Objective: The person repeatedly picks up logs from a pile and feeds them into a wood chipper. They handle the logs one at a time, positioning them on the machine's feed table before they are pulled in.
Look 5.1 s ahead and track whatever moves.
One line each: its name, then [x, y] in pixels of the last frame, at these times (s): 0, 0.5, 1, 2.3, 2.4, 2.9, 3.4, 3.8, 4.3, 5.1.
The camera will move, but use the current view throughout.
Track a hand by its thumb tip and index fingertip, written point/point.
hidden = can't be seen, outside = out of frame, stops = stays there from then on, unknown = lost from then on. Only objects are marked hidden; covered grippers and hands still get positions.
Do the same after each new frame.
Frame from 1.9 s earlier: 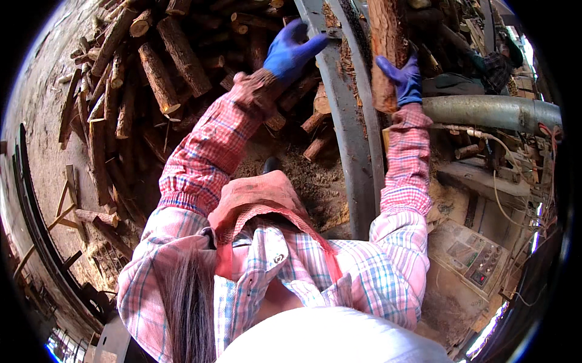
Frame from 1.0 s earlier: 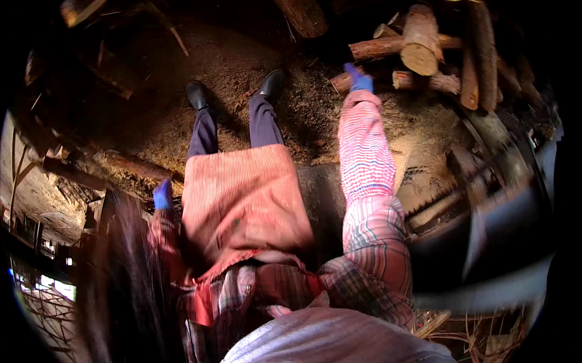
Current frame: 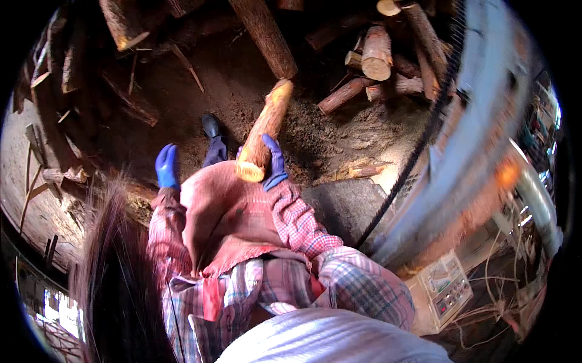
slim orange-brown log: [266, 130] [475, 123] [504, 100] hidden hidden [434, 211] [434, 211] [434, 211] hidden hidden
knobbly tan log: [396, 88] hidden hidden [376, 88] [361, 89] [263, 122] [188, 239] hidden [535, 146] [521, 232]
right hand: [265, 138]/[251, 139] [452, 205]/[479, 132] [487, 134]/[510, 124] [376, 89]/[374, 90] [364, 92]/[357, 93] [272, 127]/[252, 127] [225, 232]/[214, 200] [494, 242]/[531, 191] [473, 140]/[505, 132] [482, 189]/[488, 165]

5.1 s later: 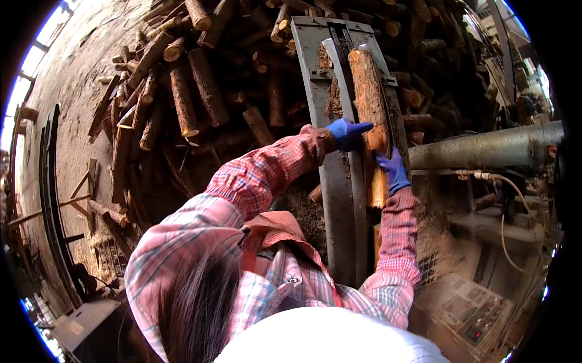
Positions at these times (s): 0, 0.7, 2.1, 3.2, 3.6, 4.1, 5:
knobbly tan log: [370, 123] [401, 164] hidden [379, 256] [379, 256] hidden hidden
reddish log with flaky bark: [316, 193] hidden [343, 192] [225, 164] [401, 141] [386, 164] [394, 204]
left hand: [368, 139]/[367, 132] [390, 130]/[385, 125] [253, 213]/[255, 216] [206, 152]/[225, 145] [334, 130]/[336, 111] [242, 171]/[241, 170] [222, 264]/[224, 266]
right hand: [377, 153]/[384, 144] [388, 193]/[418, 167] [324, 193]/[331, 199] [240, 211]/[243, 195] [375, 190]/[402, 165] [351, 202]/[369, 190] [359, 135]/[366, 124]

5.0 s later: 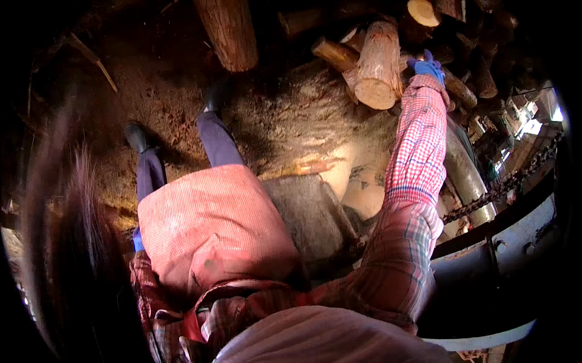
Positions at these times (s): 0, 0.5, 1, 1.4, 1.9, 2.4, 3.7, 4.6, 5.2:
reddish log with flaky bark: [414, 300] [400, 304] [400, 304] [400, 304] [400, 304] hidden hidden hidden hidden
pinkish-brown scaly log: [420, 62] [329, 131] outside outside [453, 286] [421, 350] [421, 350] [421, 350] hidden
thick log with cracked bark: [227, 32] [227, 32] [227, 32] [227, 32] [227, 32] [227, 32] [197, 150] [449, 341] [464, 316]
left hand: [139, 223]/[143, 226] [99, 225]/[101, 221] [102, 328]/[128, 280] unknown
right hand: [409, 63]/[428, 56] [325, 140]/[350, 127] outside outside [403, 276]/[439, 274] [296, 341]/[327, 333] [250, 240]/[270, 150] [449, 346]/[481, 313] [453, 299]/[477, 291]

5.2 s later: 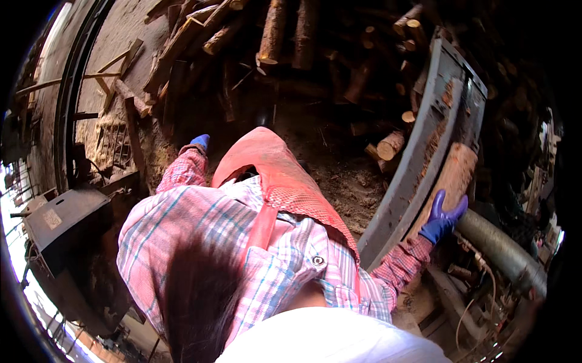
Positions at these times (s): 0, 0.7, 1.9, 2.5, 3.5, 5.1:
thick log with cracked bark: [448, 184] [446, 151] [446, 151] hidden hidden hidden
thick shaggy orange-brown log: [272, 32] [272, 32] [345, 61] [451, 187] [418, 265] [418, 265]
large dark brown log: [306, 33] [306, 33] [306, 33] [306, 33] [306, 33] [423, 107]
left hand: [205, 136]/[204, 135] [265, 64]/[262, 72] [340, 67]/[343, 69] [370, 131]/[368, 113] [288, 24]/[291, 33] [419, 54]/[427, 64]
right hand: [436, 187]/[460, 189] [287, 70]/[296, 70] [352, 93]/[352, 83] [436, 201]/[461, 199] [309, 47]/[322, 50] [424, 134]/[438, 122]

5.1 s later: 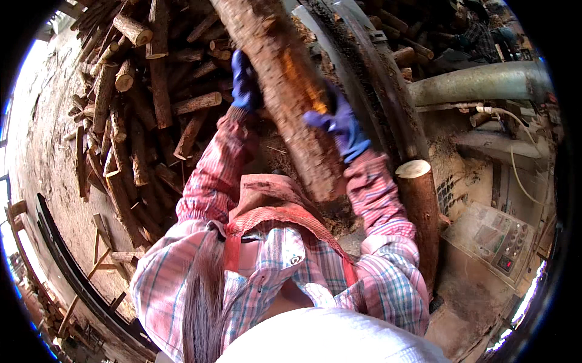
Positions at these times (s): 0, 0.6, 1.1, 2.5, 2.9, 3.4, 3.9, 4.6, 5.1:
large dark brown log: [284, 91] [375, 96] [377, 100] [402, 122] [402, 122] hidden hidden hidden hidden
thick log with peeled yellow patches: hidden hidden hidden hidden hidden hidden hidden [96, 94] [111, 92]
left hand: [234, 51]/[254, 42] [256, 94]/[263, 87] [224, 163]/[220, 162] [249, 148]/[245, 145] [210, 177]/[211, 178] [175, 203]/[179, 206] [160, 178]/[163, 182] [130, 159]/[138, 161] [111, 110]/[119, 107]
right hand: [307, 117]/[316, 77] [397, 123]/[411, 102] [417, 148]/[427, 139] [522, 171]/[520, 169] [404, 9]/[390, 2] [211, 94]/[213, 98] [247, 92]/[250, 96] [127, 58]/[138, 60] [126, 54]/[130, 54]

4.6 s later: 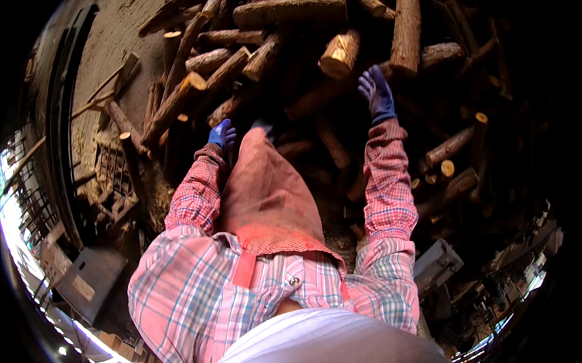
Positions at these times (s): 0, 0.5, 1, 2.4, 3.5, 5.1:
thick log with peeled yellow patches: [291, 12] [295, 10] [253, 32] [364, 316] [353, 360] [353, 360]
long thick red-barked log: [406, 34] [406, 34] [406, 34] [406, 34] [406, 34] [301, 167]
left hand: [228, 119]/[232, 123] [272, 31]/[281, 38] [240, 39]/[251, 40] [327, 254]/[333, 243] [271, 178]/[268, 179] [261, 245]/[259, 214]
right hand: [374, 70]/[368, 69] [360, 7]/[360, 9] [259, 48]/[273, 40] [352, 309]/[376, 312] [401, 269]/[413, 276] [343, 194]/[332, 178]

